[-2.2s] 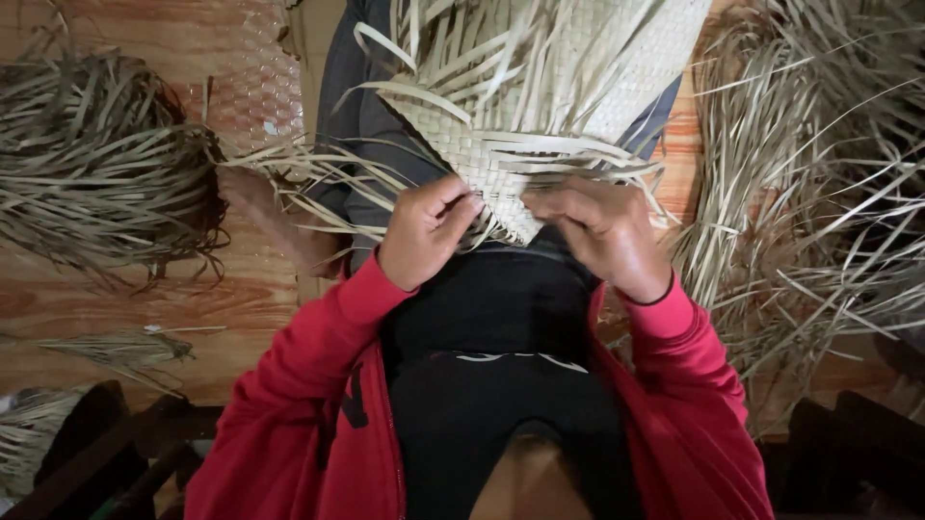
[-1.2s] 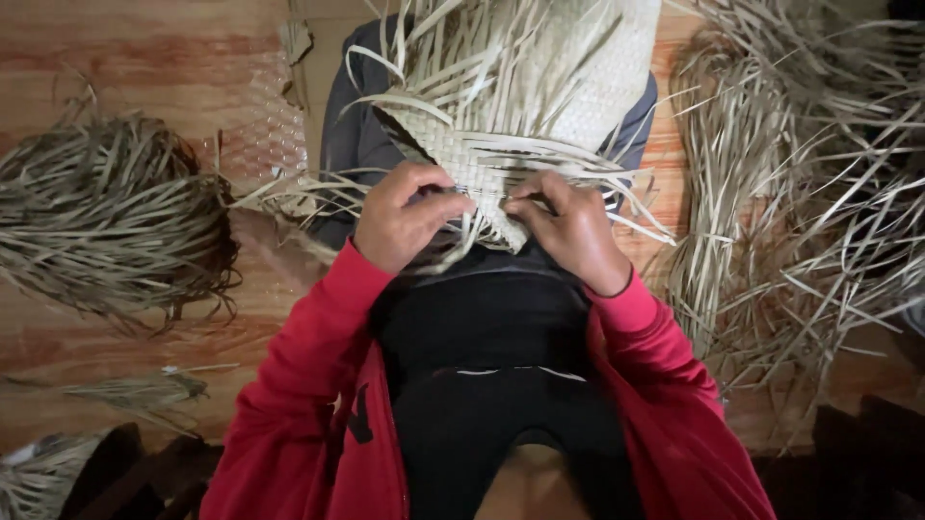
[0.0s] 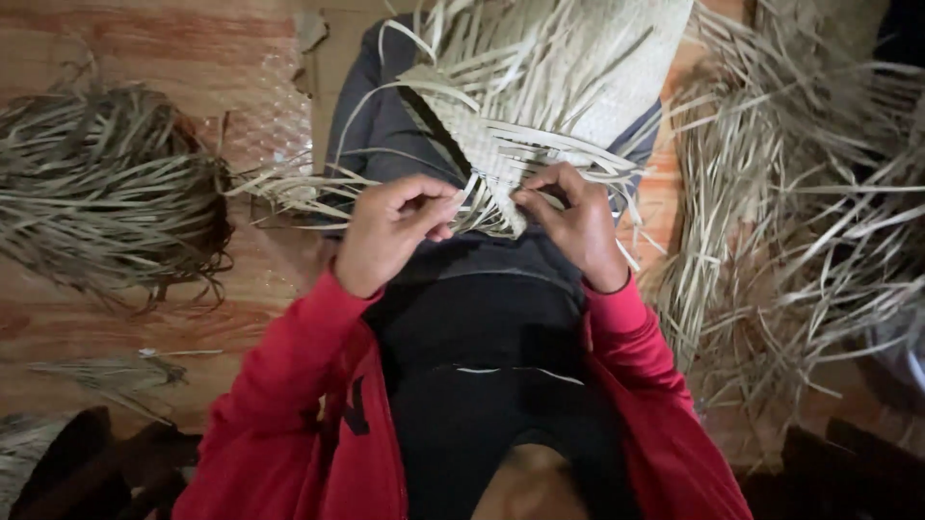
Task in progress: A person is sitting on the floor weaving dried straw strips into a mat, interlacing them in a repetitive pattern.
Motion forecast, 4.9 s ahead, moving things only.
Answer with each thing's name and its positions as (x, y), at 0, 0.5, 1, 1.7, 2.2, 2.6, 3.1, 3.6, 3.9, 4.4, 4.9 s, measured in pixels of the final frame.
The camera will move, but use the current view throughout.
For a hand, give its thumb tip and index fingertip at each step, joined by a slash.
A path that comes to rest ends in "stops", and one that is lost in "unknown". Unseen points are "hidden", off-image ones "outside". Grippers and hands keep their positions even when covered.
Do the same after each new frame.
partly woven straw mat: (538, 90) (543, 104) (534, 108) (541, 117) (539, 125) (539, 122) (507, 114) (531, 119) (526, 108) stops
left hand: (455, 207)/(458, 197) (472, 195)/(470, 188) (475, 163)/(453, 172) (489, 199)/(470, 218) (494, 204)/(478, 227) (492, 202)/(469, 220) (419, 158)/(410, 155) (476, 197)/(458, 208) (461, 192)/(463, 188) (456, 199)/(460, 194) (483, 188)/(469, 188)
right hand: (513, 198)/(528, 185) (512, 208)/(527, 196) (517, 203)/(518, 203) (515, 208)/(521, 200) (545, 223)/(545, 223) (603, 229)/(597, 227) (769, 272)/(761, 276) (533, 199)/(540, 190) (522, 196)/(542, 185) (509, 198)/(530, 192) (515, 194)/(524, 186)

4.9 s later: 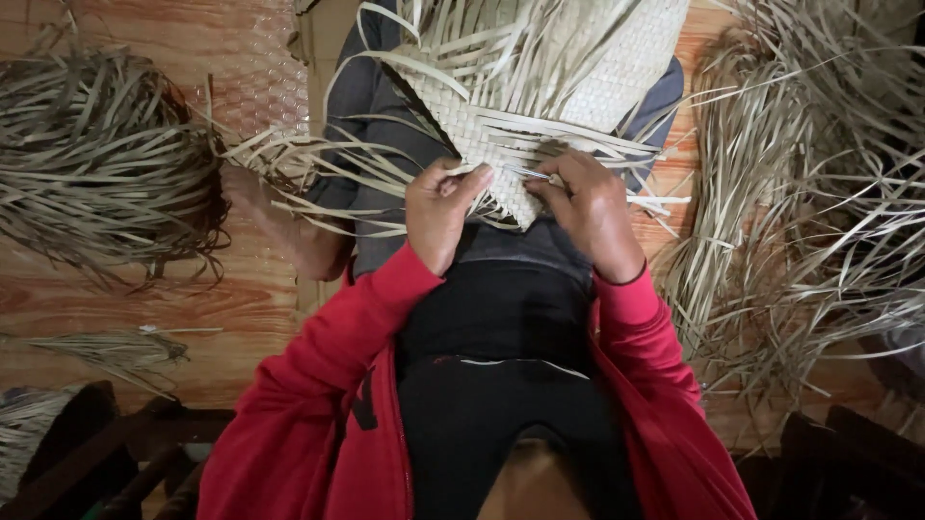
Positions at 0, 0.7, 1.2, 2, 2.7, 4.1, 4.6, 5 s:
partly woven straw mat: (535, 81) (534, 82) (533, 88) (541, 98) (536, 99) (539, 104) stops
thin metal weaving tool: (536, 176) (581, 170) (559, 190) (528, 187) (520, 185) (518, 194) (516, 196) (519, 203)
left hand: (491, 171)/(475, 170) (481, 163)/(468, 153) (460, 156)/(466, 170) (505, 176)/(475, 166) (493, 189)/(480, 191) (492, 205)/(485, 201) (487, 204)/(487, 204) (490, 204)/(490, 208)
right hand: (524, 178)/(534, 170) (573, 182)/(587, 173) (574, 209)/(558, 194) (553, 199)/(538, 199) (554, 192)/(532, 190) (542, 200)/(535, 200) (546, 206)/(537, 208) (548, 210)/(542, 209)

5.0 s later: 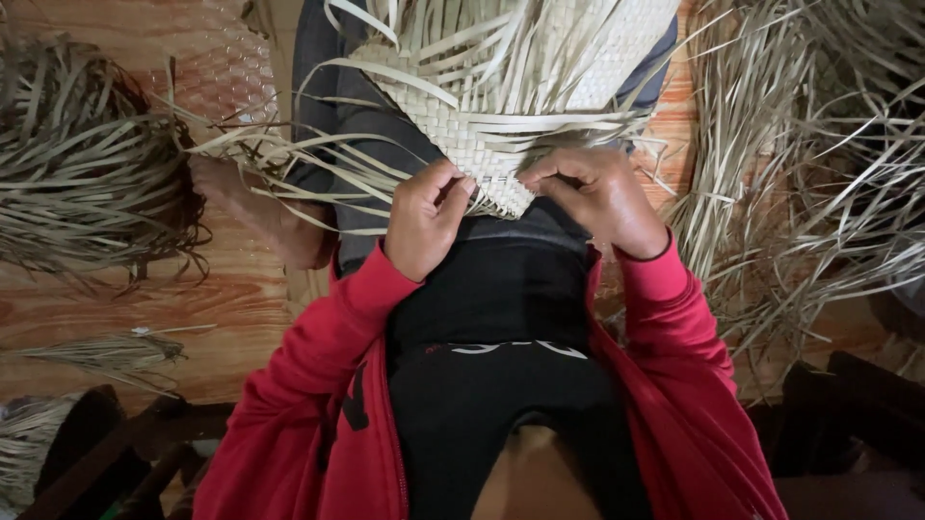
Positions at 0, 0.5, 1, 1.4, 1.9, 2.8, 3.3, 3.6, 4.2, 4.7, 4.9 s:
partly woven straw mat: (517, 69) (522, 71) (525, 71) (519, 66) (521, 64) (514, 55) (521, 22) (522, 14) (561, 21) (546, 45) (538, 55)
thin metal weaving tool: (503, 179) (504, 176) (506, 175) (508, 169) (510, 163) (538, 128) (547, 110) hidden hidden hidden hidden
left hand: (471, 183)/(472, 187) (473, 176)/(469, 185) (474, 173)/(472, 186) (479, 174)/(475, 186) (453, 160)/(455, 147) (408, 183)/(409, 195) unknown
right hand: (535, 185)/(528, 184) (528, 183)/(527, 179) (527, 183)/(526, 177) (522, 186)/(526, 174) (522, 175)/(527, 162) (506, 131)/(516, 125) (514, 110)/(526, 103) (511, 110)/(523, 101) (541, 175)/(555, 162) (521, 182)/(532, 167) (521, 181)/(531, 169)

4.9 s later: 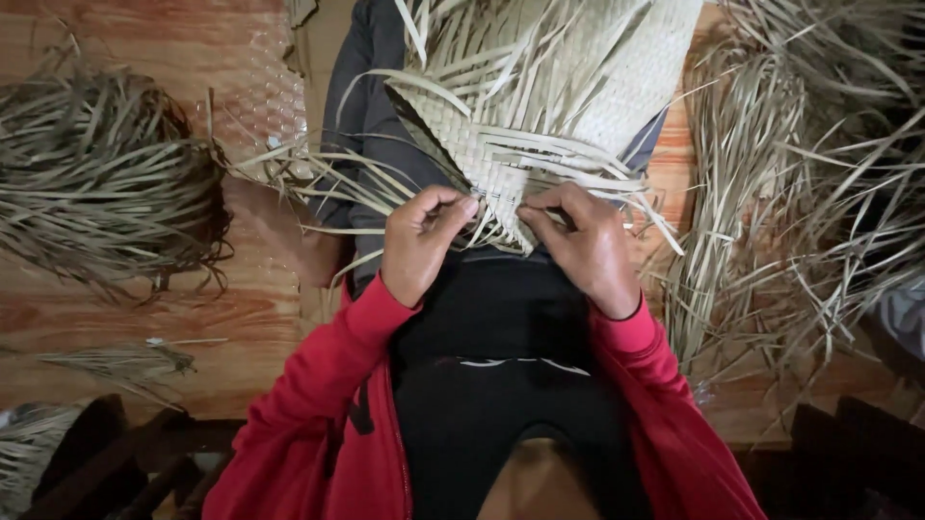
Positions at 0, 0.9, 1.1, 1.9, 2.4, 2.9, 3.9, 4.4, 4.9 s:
left hand: (476, 205)/(474, 204) (451, 170)/(437, 174) (487, 194)/(458, 184) (480, 213)/(443, 238) (494, 217)/(454, 239) (513, 211)/(465, 248) (487, 213)/(472, 226) (486, 215)/(472, 223) (494, 209)/(457, 224)
right hand: (521, 212)/(530, 201) (520, 217)/(521, 213) (537, 211)/(542, 218) (558, 222)/(542, 215) (580, 227)/(546, 221) (571, 223)/(551, 218) (686, 226)/(671, 216) (838, 252)/(861, 254) (581, 213)/(580, 201)

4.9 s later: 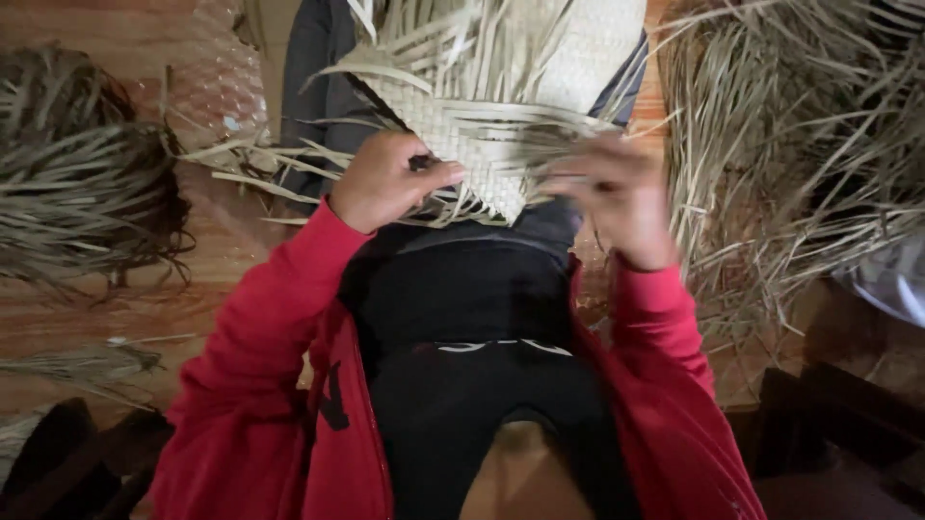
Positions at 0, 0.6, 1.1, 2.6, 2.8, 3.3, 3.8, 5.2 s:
thin metal weaving tool: hidden (522, 165) (527, 169) (672, 179) (664, 174) (512, 193) (506, 181) hidden
left hand: (465, 180)/(428, 198) (413, 222)/(386, 134) (469, 182)/(432, 133) (462, 161)/(448, 164) (461, 161)/(445, 157) (427, 152)/(437, 169) (439, 159)/(442, 175) (461, 187)/(449, 215)
right hand: (557, 181)/(555, 169) (508, 169)/(520, 164) (520, 167)/(517, 162) (653, 178)/(662, 182) (651, 179)/(661, 180) (545, 203)/(525, 194) (532, 190)/(514, 187) (534, 204)/(496, 194)

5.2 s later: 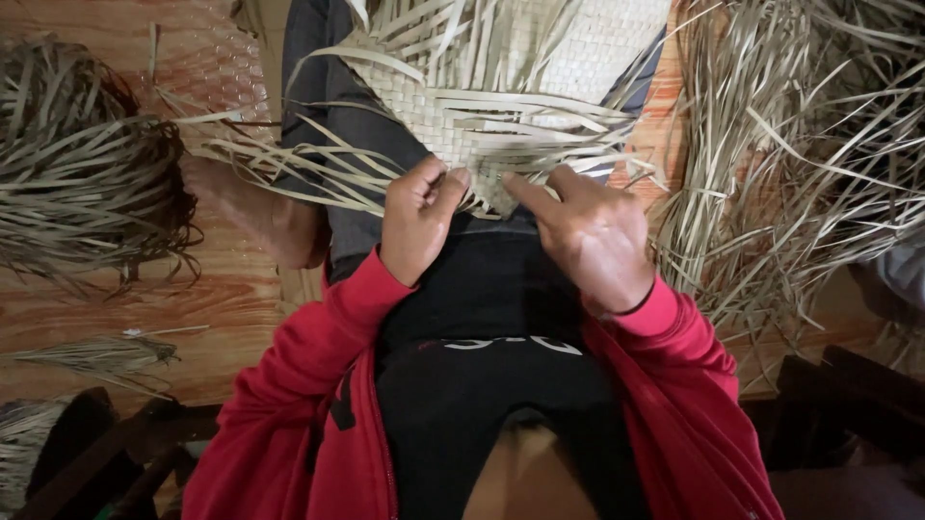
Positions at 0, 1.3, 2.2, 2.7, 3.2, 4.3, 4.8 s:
partly woven straw mat: (506, 72) (508, 75) (510, 68) (506, 63) (513, 56) (516, 50) (529, 49)
left hand: (466, 176)/(454, 206) (467, 190)/(465, 213) (468, 186)/(470, 200) (459, 183)/(456, 201) (460, 175)/(476, 180) (298, 277)/(294, 234) (431, 186)/(442, 185)
right hand: (543, 194)/(503, 183) (535, 197)/(514, 197) (525, 192)/(528, 177) (515, 180)/(520, 169) (515, 180)/(525, 167) (492, 155)/(508, 142) (506, 174)/(517, 163)

